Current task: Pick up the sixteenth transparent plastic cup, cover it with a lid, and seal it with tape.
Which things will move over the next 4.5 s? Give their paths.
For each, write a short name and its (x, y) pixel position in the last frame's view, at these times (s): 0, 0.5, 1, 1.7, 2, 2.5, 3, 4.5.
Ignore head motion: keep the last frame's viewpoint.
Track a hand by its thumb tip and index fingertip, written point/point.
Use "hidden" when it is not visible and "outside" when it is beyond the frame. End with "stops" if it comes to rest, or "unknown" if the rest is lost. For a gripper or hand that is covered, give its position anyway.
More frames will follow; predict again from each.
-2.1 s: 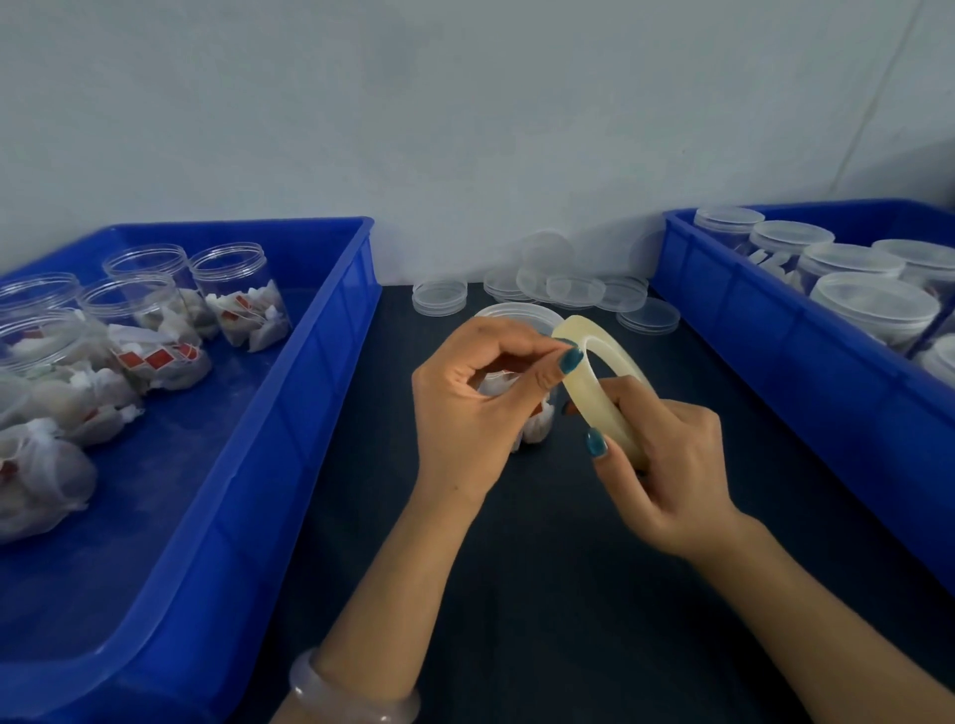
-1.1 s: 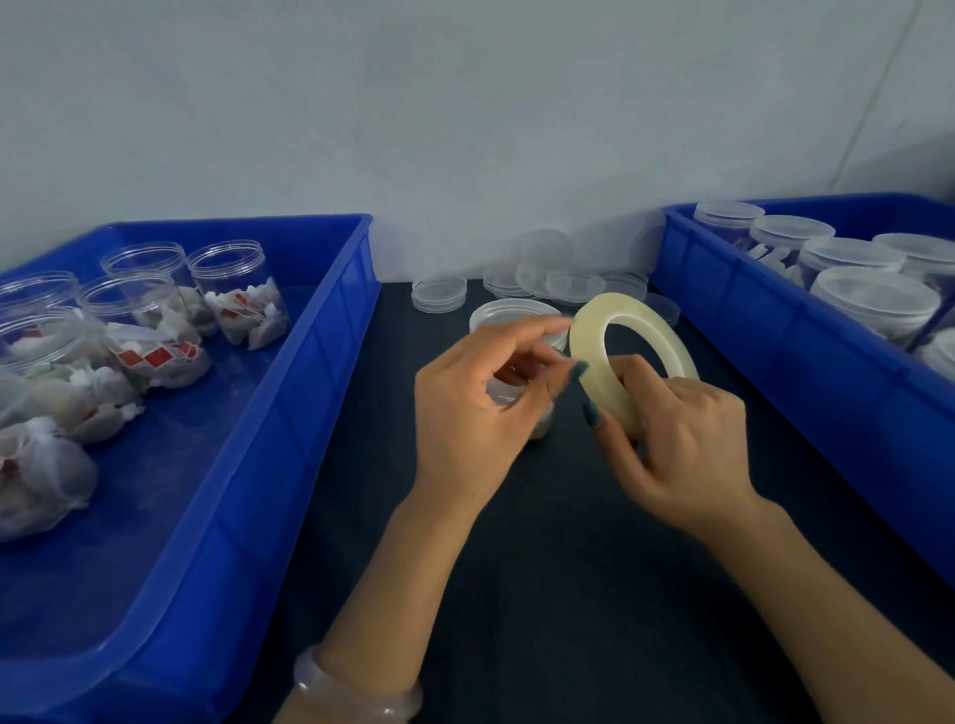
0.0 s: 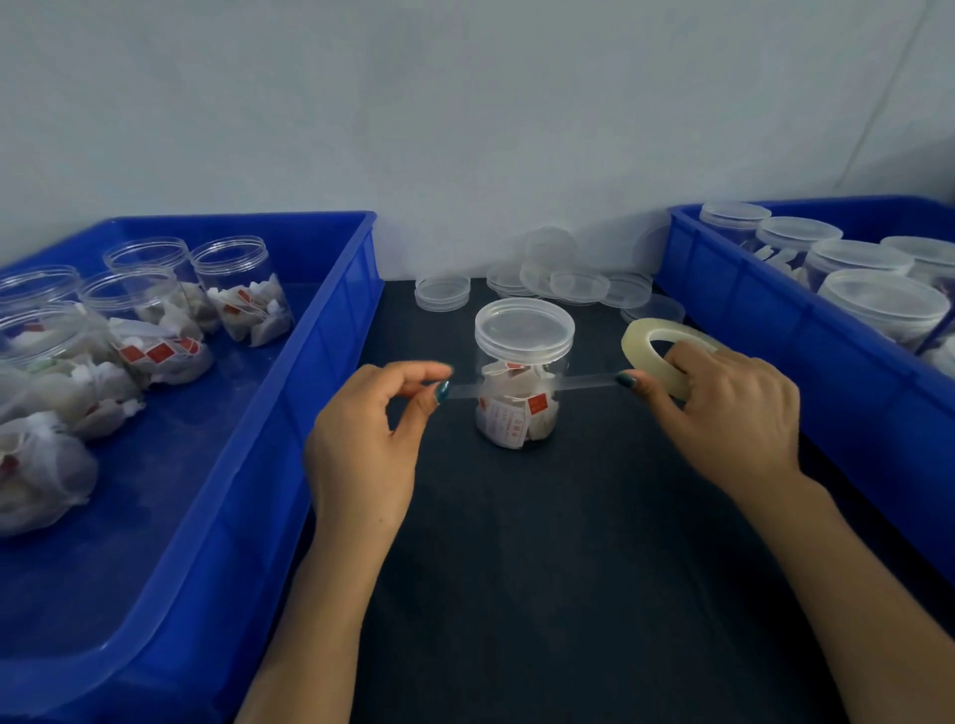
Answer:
roll of clear yellowish tape: (671, 355) (674, 343) (624, 325) (624, 352) (603, 389) (606, 392) (608, 391) (622, 377)
lidded transparent cup of sachets: (521, 373) (521, 373) (521, 367) (539, 391) (526, 409) (525, 411) (533, 410) (542, 410)
left hand: (437, 382)/(445, 365) (439, 352)/(448, 342) (476, 319)/(482, 301) (572, 375)/(530, 317) (556, 369)/(525, 331) (541, 361)/(548, 358) (529, 340)/(535, 343) (573, 359)/(548, 347)
right hand: (630, 364)/(671, 376) (624, 348)/(667, 357) (598, 330)/(632, 337) (606, 346)/(629, 373) (595, 358)/(613, 409) (589, 360)/(583, 367) (594, 370)/(571, 350) (607, 363)/(577, 346)

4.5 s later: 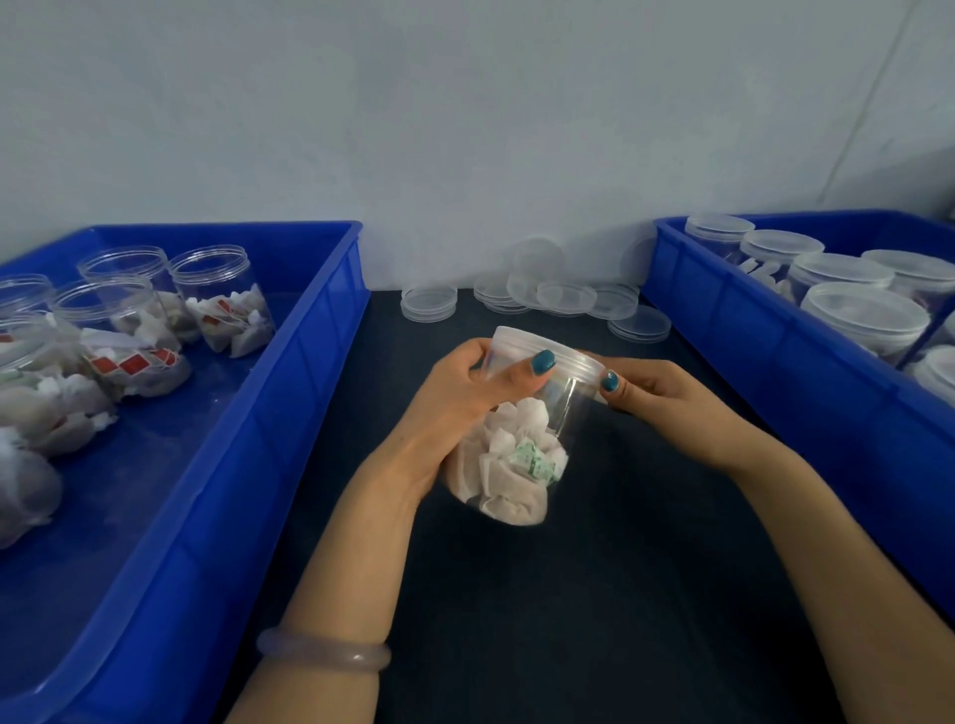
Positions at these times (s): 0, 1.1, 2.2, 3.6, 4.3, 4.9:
roll of clear yellowish tape: (604, 391) (590, 369) (611, 392) (580, 343) (604, 384) (605, 414)
lidded transparent cup of sachets: (522, 425) (504, 418) (530, 424) (548, 422) (548, 426) (538, 419)
left hand: (553, 373)/(531, 360) (568, 373)/(502, 331) (596, 431)/(555, 318) (595, 366)/(553, 327) (602, 385)/(570, 349) (563, 343)/(563, 319)
right hand: (588, 377)/(559, 360) (596, 362)/(561, 339) (566, 417)/(546, 342) (597, 359)/(567, 343) (579, 419)/(572, 415) (503, 474)/(531, 349)

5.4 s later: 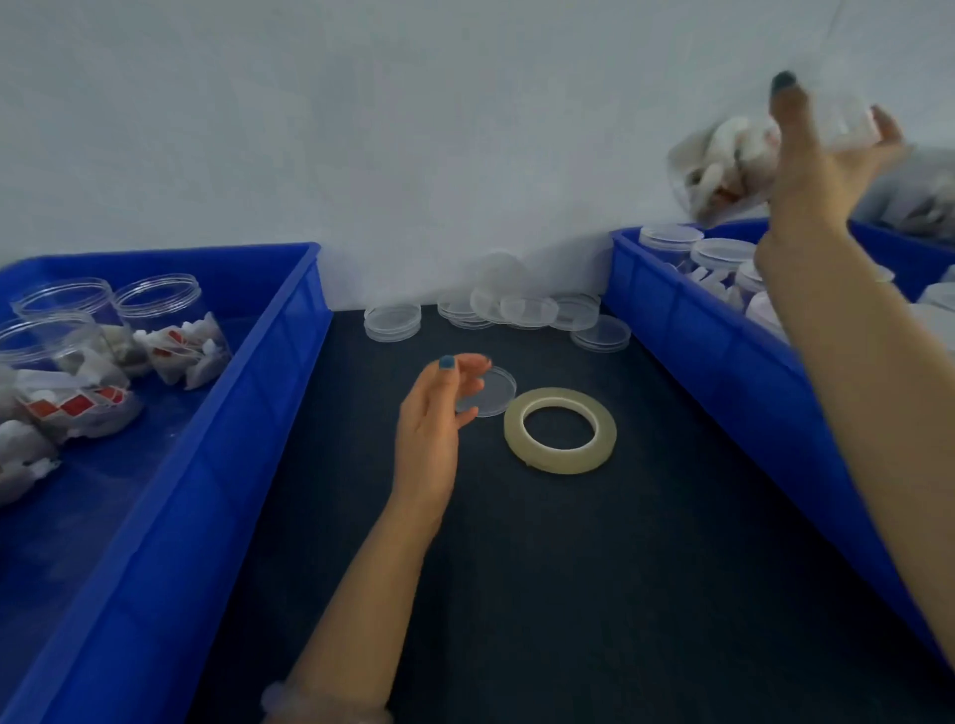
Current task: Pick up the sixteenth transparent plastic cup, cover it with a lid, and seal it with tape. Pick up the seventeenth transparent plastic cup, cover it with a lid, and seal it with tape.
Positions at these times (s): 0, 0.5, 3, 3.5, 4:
lidded transparent cup of sachets: (761, 154) (745, 239) hidden (725, 290) (725, 290)
transparent cup of sachets: (21, 451) (21, 451) hidden (386, 389) (439, 427)
left hand: (448, 361)/(488, 364) (462, 379)/(495, 383) unknown
right hand: (770, 90)/(846, 118) (723, 202)/(801, 199) unknown

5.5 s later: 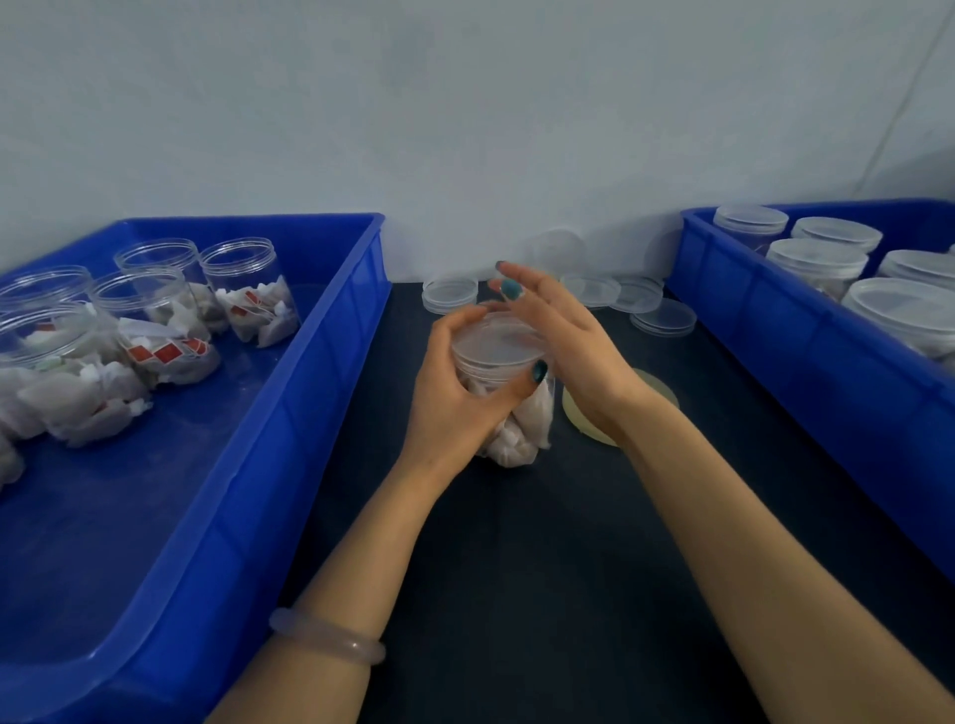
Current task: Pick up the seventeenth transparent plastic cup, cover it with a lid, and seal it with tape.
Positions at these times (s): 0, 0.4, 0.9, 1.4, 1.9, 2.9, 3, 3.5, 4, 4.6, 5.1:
roll of clear yellowish tape: (619, 408) (619, 408) (619, 408) (619, 408) (619, 408) (594, 315) (577, 312) (578, 334) (605, 318) (623, 319) (680, 329)
round transparent plastic lid: (500, 342) (505, 346) (486, 310) (455, 328) (480, 345) (512, 332) stops
left hand: (540, 372)/(488, 309) (554, 380)/(489, 333) (473, 311)/(499, 312) (487, 320)/(460, 292) (527, 358)/(485, 309) (576, 345)/(558, 285) (554, 328)/(534, 273) (519, 330)/(516, 310) (524, 331)/(510, 342) (538, 342)/(511, 355) (468, 378)/(438, 400)
right hand: (490, 304)/(497, 270) (498, 451)/(504, 354) (526, 401)/(476, 390) (465, 430)/(485, 343) (545, 462)/(539, 369) (609, 302)/(593, 359) (583, 325)/(576, 365) (555, 351)/(550, 363) (571, 341)/(576, 336) (583, 358)/(593, 342) (614, 358)/(667, 374)

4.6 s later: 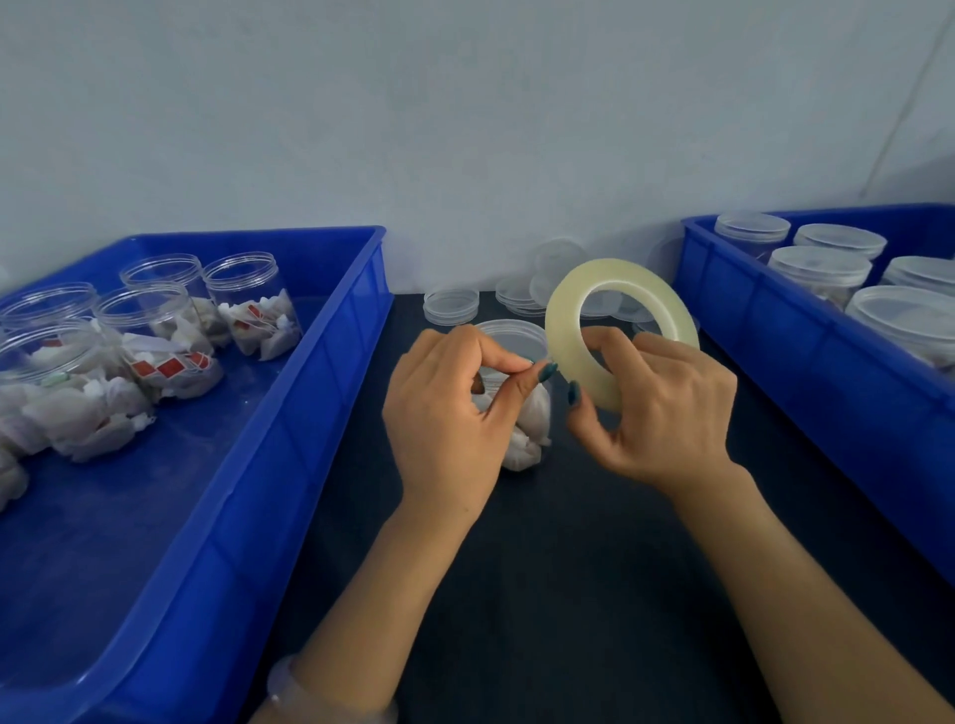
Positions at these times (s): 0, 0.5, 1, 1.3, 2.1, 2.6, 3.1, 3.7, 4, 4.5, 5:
roll of clear yellowish tape: (619, 331) (677, 341) (651, 342) (632, 346) (603, 354) (590, 367) (592, 367) (563, 383) (568, 432) (576, 382) (561, 407)
transparent cup of sachets: (516, 403) (516, 403) (516, 403) (516, 403) (500, 411) (506, 418) (512, 423) (483, 445) (483, 461) (446, 443) (475, 457)
round transparent plastic lid: (509, 342) (509, 342) (509, 342) (509, 342) (497, 363) (506, 372) (510, 377) (490, 372) (499, 389) (458, 376) (492, 384)
left hand: (533, 356)/(507, 369) (462, 393)/(433, 415) (434, 382)/(415, 400) (456, 368)/(437, 367) (499, 383)/(486, 342) (461, 350)/(498, 347) (540, 388)/(498, 332) (488, 355)/(523, 363) (469, 346)/(529, 376) (459, 341)/(489, 363) (455, 341)/(517, 365)
right hand: (580, 371)/(591, 354) (611, 371)/(667, 386) (585, 359)/(640, 370) (581, 355)/(623, 356) (573, 371)/(607, 367) (569, 371)/(592, 386) (570, 366)/(594, 387) (553, 360)/(555, 361) (549, 375)/(516, 360) (551, 364)/(525, 353) (550, 375)/(517, 353)

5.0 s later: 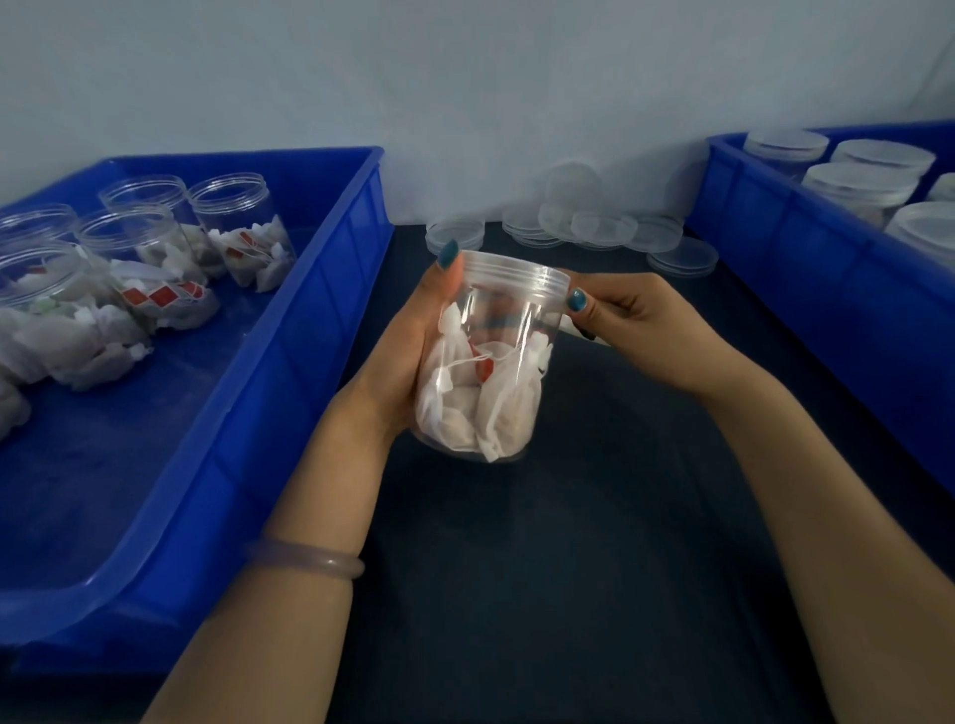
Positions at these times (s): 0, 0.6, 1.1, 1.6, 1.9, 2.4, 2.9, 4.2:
roll of clear yellowish tape: (576, 325) (583, 316) (575, 310) (595, 299) (598, 296) (611, 310) (609, 305) (614, 300)
transparent cup of sachets: (488, 360) (496, 351) (483, 355) (504, 360) (508, 365) (521, 371) (513, 361) (516, 353)
round transparent plastic lid: (509, 273) (512, 277) (493, 282) (510, 280) (514, 283) (527, 290) (523, 285) (528, 269)
left hand: (462, 251)/(529, 282) (471, 245)/(484, 246) (527, 298)/(471, 255) (537, 288)/(509, 262) (537, 287)/(517, 270) (548, 299)/(535, 284) (543, 286)/(512, 244) (538, 296)/(518, 253)
right hand: (565, 291)/(528, 271) (559, 291)/(532, 265) (564, 290)/(532, 261) (571, 287)/(541, 254) (570, 291)/(543, 268) (569, 289)/(535, 263) (568, 290)/(541, 265) (581, 287)/(549, 256)

